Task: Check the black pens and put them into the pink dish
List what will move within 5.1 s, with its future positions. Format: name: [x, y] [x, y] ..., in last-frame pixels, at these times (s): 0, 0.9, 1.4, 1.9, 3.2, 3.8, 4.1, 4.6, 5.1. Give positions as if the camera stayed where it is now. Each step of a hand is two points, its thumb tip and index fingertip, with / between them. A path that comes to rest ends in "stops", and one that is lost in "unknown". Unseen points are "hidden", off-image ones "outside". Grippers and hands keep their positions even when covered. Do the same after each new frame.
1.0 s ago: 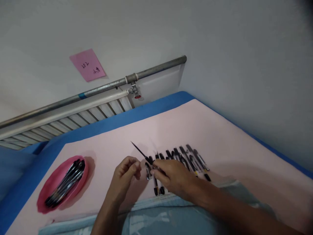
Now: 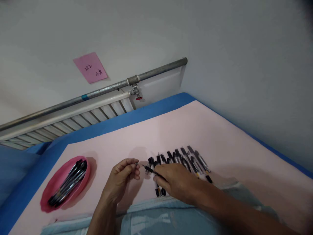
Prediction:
black gel pen: [155, 173] [155, 175] [154, 180] [158, 193] [157, 163] [153, 178] [152, 174] [153, 177] [152, 178]
clear and black pen cap: [148, 166] [148, 166] [148, 166] [148, 166] [147, 165] [130, 157] [134, 158] [140, 166] [141, 168]
left hand: [136, 164]/[138, 161] [140, 169]/[143, 166] [141, 164]/[141, 166] [140, 165]/[142, 166] [148, 169]/[148, 166] [134, 161]/[133, 158] [141, 163]/[140, 161] [143, 162]/[143, 166] [146, 164]/[146, 162]
right hand: [156, 176]/[160, 180] [158, 178]/[156, 177] [154, 185]/[159, 189] [150, 188]/[157, 195] [155, 166]/[163, 173] [153, 184]/[161, 188] [153, 181]/[157, 184] [153, 181]/[152, 182] [154, 182]/[152, 184]

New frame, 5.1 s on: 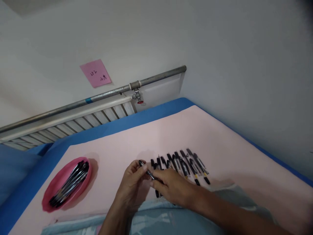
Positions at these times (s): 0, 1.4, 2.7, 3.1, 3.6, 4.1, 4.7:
black gel pen: [154, 167] [154, 167] [159, 167] [160, 168] [153, 182] stops
thin black ink refill: hidden hidden hidden [141, 172] [131, 158] stops
left hand: [148, 164]/[147, 162] [87, 172]/[87, 171] [162, 182]/[158, 179] [136, 181]/[136, 184] [136, 161]/[136, 162] [138, 163]/[138, 163] [138, 163]/[137, 165]
right hand: [155, 182]/[153, 184] [160, 169]/[157, 172] [159, 167]/[157, 172] [159, 167]/[161, 174] [152, 191]/[156, 192] [152, 190]/[155, 191] [152, 190]/[155, 190]

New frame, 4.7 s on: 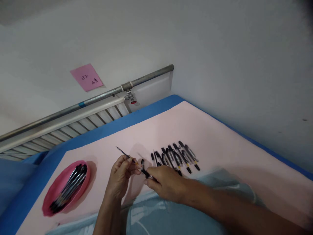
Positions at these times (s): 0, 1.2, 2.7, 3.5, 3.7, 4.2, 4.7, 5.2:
black gel pen: [152, 177] [153, 177] [148, 174] [158, 160] [159, 161] [154, 171] [152, 176] [153, 176]
left hand: [132, 158]/[132, 160] [137, 161]/[136, 162] [138, 165]/[140, 163] [156, 188]/[156, 185] [155, 184]/[156, 187] [135, 162]/[135, 159] [138, 165]/[137, 161] [140, 163]/[142, 162]
right hand: [147, 181]/[150, 181] [149, 179]/[152, 180] [147, 178]/[146, 179] [151, 161]/[159, 166] [151, 162]/[158, 167] [149, 171]/[152, 175] [149, 178]/[146, 179] [150, 177]/[145, 178]

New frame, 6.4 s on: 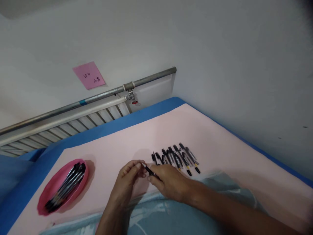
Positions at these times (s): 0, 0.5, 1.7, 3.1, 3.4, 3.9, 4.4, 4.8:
clear and black pen cap: hidden [138, 165] [135, 161] [145, 165] [142, 160] hidden hidden hidden
left hand: [140, 163]/[144, 162] [142, 164]/[140, 168] [134, 159]/[135, 160] [147, 168]/[149, 168] [150, 169]/[151, 169] [66, 178]/[66, 181] [92, 171]/[92, 174] [156, 167]/[154, 169]
right hand: [151, 176]/[148, 175] [151, 174]/[156, 176] [150, 181]/[153, 181] [154, 183]/[150, 172] [150, 176]/[147, 167] [150, 173]/[147, 168] [157, 158]/[153, 158] [163, 151]/[160, 152]

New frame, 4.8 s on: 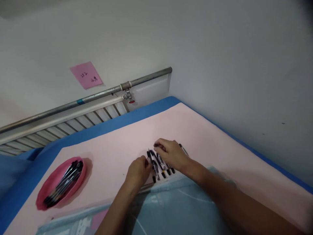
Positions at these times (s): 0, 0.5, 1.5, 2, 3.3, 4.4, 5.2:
black gel pen: [151, 166] [150, 157] [157, 151] [152, 161] [145, 170] [147, 170] [156, 155]
thin black ink refill: hidden hidden [142, 160] [129, 151] [125, 149] [127, 149] [144, 125]
left hand: [150, 162]/[149, 165] [149, 157]/[148, 161] [145, 160]/[142, 164] [132, 154]/[132, 159] [128, 150]/[127, 149] [130, 150]/[131, 150] [142, 158]/[144, 158]
right hand: [157, 147]/[154, 148] [151, 154]/[154, 160] [154, 147]/[156, 153] [149, 159]/[150, 163] [145, 172]/[149, 175] [145, 172]/[147, 172] [152, 150]/[153, 153]

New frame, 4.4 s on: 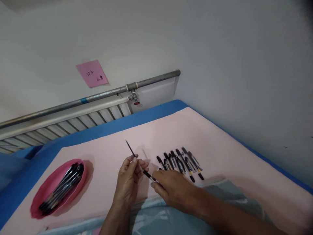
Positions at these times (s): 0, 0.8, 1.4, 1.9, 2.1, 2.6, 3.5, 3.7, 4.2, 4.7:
black gel pen: [154, 180] [165, 165] [166, 160] [164, 161] [163, 164] [158, 172] [157, 179] [157, 178] stops
thin black ink refill: [134, 155] [153, 130] hidden hidden hidden hidden hidden hidden hidden hidden
left hand: [138, 158]/[138, 157] [151, 167]/[152, 167] [169, 189]/[173, 189] unknown
right hand: [154, 183]/[154, 183] [162, 159]/[162, 162] [162, 159]/[164, 165] [162, 161]/[166, 167] [161, 162]/[164, 167] [159, 175]/[160, 178] [156, 182]/[158, 184] [156, 180]/[155, 181] [154, 181]/[150, 180] [155, 180]/[151, 181]

